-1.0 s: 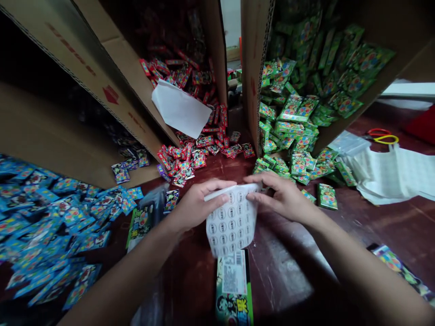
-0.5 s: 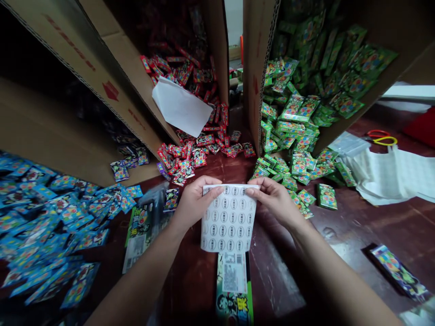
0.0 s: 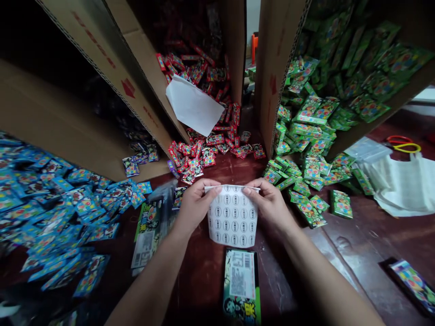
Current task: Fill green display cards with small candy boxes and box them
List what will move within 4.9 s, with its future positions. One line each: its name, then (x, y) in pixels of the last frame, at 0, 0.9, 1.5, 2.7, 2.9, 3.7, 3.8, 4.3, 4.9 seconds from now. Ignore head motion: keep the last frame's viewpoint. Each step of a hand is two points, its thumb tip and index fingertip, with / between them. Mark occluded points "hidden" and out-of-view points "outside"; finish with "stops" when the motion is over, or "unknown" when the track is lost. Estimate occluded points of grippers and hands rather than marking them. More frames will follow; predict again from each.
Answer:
green display card: (241, 287) (241, 287) (241, 287) (245, 303) (247, 311) (251, 317) (252, 317) (251, 318) (259, 253)
left hand: (221, 190)/(219, 187) (237, 209)/(238, 200) (239, 210)/(240, 201) (236, 260)/(240, 247) (241, 272)/(241, 257) (246, 270)/(251, 270) (246, 269)/(251, 269) (248, 271)/(249, 260) (231, 269)/(216, 233)
right hand: (246, 191)/(247, 192) (249, 191)/(247, 188) (242, 195)/(233, 181) (261, 260)/(266, 221) (264, 264)/(274, 216) (256, 272)/(244, 229) (255, 271)/(246, 227) (260, 269)/(255, 239) (293, 268)/(310, 234)

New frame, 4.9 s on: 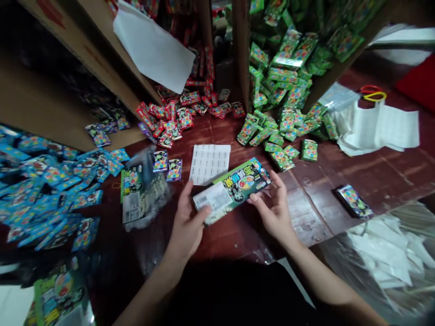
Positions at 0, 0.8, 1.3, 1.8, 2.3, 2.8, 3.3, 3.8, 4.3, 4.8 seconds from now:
green display card: (231, 190) (228, 239) (227, 244) (228, 254) (230, 259) (194, 262) outside outside stops
green display card: (133, 192) (133, 192) (133, 192) (133, 192) (133, 192) (133, 192) (133, 192) (139, 204) (177, 241) (193, 245)
left hand: (208, 205)/(193, 181) (219, 218)/(219, 209) (219, 213)/(221, 210) (223, 222)/(224, 217) (227, 225)/(228, 220) (162, 274)/(150, 252) outside outside (172, 231)/(176, 217) (194, 231)/(202, 221)
right hand: (258, 196)/(275, 170) (242, 221)/(254, 186) (241, 214)/(253, 178) (245, 215)/(251, 178) (237, 223)/(235, 216) (206, 216)/(203, 205) (39, 279)/(47, 275) (153, 234)/(146, 230) (183, 249)/(167, 221) (200, 215)/(202, 208)

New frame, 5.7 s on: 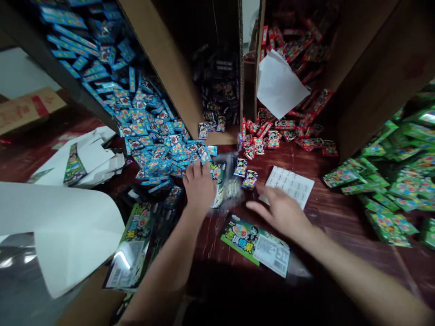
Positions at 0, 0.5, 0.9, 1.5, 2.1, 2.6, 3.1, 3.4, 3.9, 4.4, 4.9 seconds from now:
green display card: (257, 245) (257, 245) (257, 245) (257, 245) (257, 245) (257, 245) (257, 245) (264, 238) (283, 245) (266, 239) (266, 236)
purple candy box: (241, 168) (250, 164) (344, 265) (356, 268) stops
blue candy box: hidden hidden (310, 251) (311, 254) (311, 254) (322, 255) (333, 257) stops
red candy box: hidden hidden hidden hidden (398, 256) (415, 291) (415, 291) (415, 291) (397, 285) (396, 283) (391, 281)
green candy box: hidden hidden hidden hidden (429, 304) outside outside outside outside outside outside
left hand: (215, 180)/(209, 164) (210, 162)/(209, 142) (315, 266)/(332, 237) (281, 148)/(288, 127) (392, 264)/(423, 235) (348, 292)/(370, 252) (355, 304)/(394, 266) (277, 259)/(313, 240) (317, 281)/(338, 246) (264, 254)/(288, 234) (329, 281)/(347, 258)
right hand: (252, 204)/(257, 188) (251, 181)/(253, 151) (349, 284)/(337, 235) unknown

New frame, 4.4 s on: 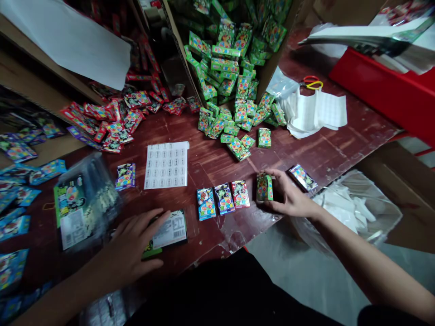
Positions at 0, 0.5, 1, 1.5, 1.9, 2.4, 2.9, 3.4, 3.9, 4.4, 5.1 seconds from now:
green display card: (151, 235) (140, 236) (140, 236) (153, 237) (160, 239) (156, 238) (162, 233) (172, 228) (183, 224) (183, 223) (160, 247)
purple candy box: (224, 198) (224, 198) (224, 198) (222, 199) (210, 212) (215, 219) (210, 218) (209, 215) hidden hidden hidden
blue candy box: (206, 204) (206, 205) (207, 201) (205, 203) (196, 209) (200, 218) (198, 220) hidden hidden hidden hidden
red candy box: (240, 194) (238, 195) (239, 191) (235, 198) hidden hidden hidden (215, 213) hidden hidden hidden
green candy box: (264, 188) (260, 190) (257, 192) (248, 196) (240, 198) (240, 202) (236, 198) (228, 203) (221, 208) hidden hidden
left hand: (158, 248)/(170, 214) (199, 230)/(206, 202) (206, 212)/(209, 187) (167, 250)/(172, 219) (178, 250)/(172, 210) (175, 249)/(172, 210) (178, 246)/(181, 208) (187, 242)/(188, 205) (196, 239)/(194, 202) (200, 231)/(186, 193) (154, 217)/(159, 210)
right hand: (267, 203)/(265, 174) (239, 206)/(227, 178) (252, 212)/(245, 176) (232, 222)/(225, 178) (201, 228)/(194, 191) (207, 234)/(196, 207) (211, 239)/(196, 202) (219, 239)/(204, 198) (226, 235)/(211, 190) (218, 212)/(212, 190) (183, 210)/(180, 204)

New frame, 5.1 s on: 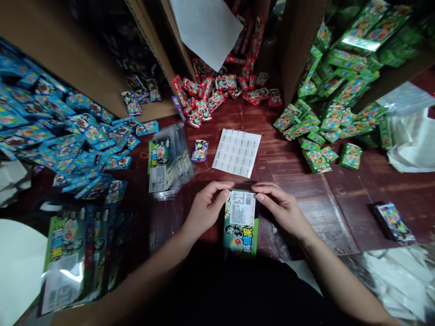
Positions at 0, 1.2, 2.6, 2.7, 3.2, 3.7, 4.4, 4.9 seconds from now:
green display card: (241, 224) (241, 213) (247, 216) (247, 217) (245, 223) (247, 185) (246, 228) (240, 231)
left hand: (229, 194)/(232, 189) (237, 190)/(239, 189) (244, 191)/(249, 187) (245, 191)/(249, 186) (247, 197)/(249, 182) (224, 195)/(209, 172) (244, 213)/(238, 190) (235, 197)/(236, 197)
right hand: (257, 198)/(251, 191) (251, 161)/(246, 159) (253, 188)/(243, 162) (252, 190)/(245, 158) (253, 194)/(258, 160) (284, 192)/(318, 170) (266, 199)/(291, 175) (257, 203)/(288, 171)

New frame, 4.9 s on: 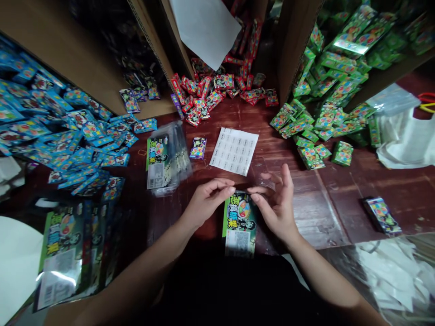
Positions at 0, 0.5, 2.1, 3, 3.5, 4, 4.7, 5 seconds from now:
green display card: (239, 223) (242, 226) (193, 218) (38, 268) (38, 268) (38, 268) hidden hidden
green display card: (157, 162) (157, 162) (157, 162) (158, 182) (215, 209) (212, 202) (207, 201) (207, 201)
purple candy box: (198, 148) (198, 148) (198, 148) (198, 148) (198, 148) (198, 148) (196, 153) (211, 153)
blue candy box: (145, 125) (145, 125) (145, 125) (145, 125) (145, 125) (145, 125) (150, 116) (153, 112)
left hand: (234, 192)/(235, 192) (237, 196)/(236, 194) (227, 233)/(189, 183) (127, 190)/(155, 189) (224, 197)/(231, 188) (212, 193)/(214, 191) (155, 128)/(157, 116) (156, 113)/(156, 107)
right hand: (255, 197)/(285, 166) (257, 194)/(286, 160) (205, 186)/(207, 180) (176, 220)/(162, 207) (223, 185)/(226, 177) (224, 192)/(222, 177) (188, 160)/(188, 133) (206, 164)/(201, 134)

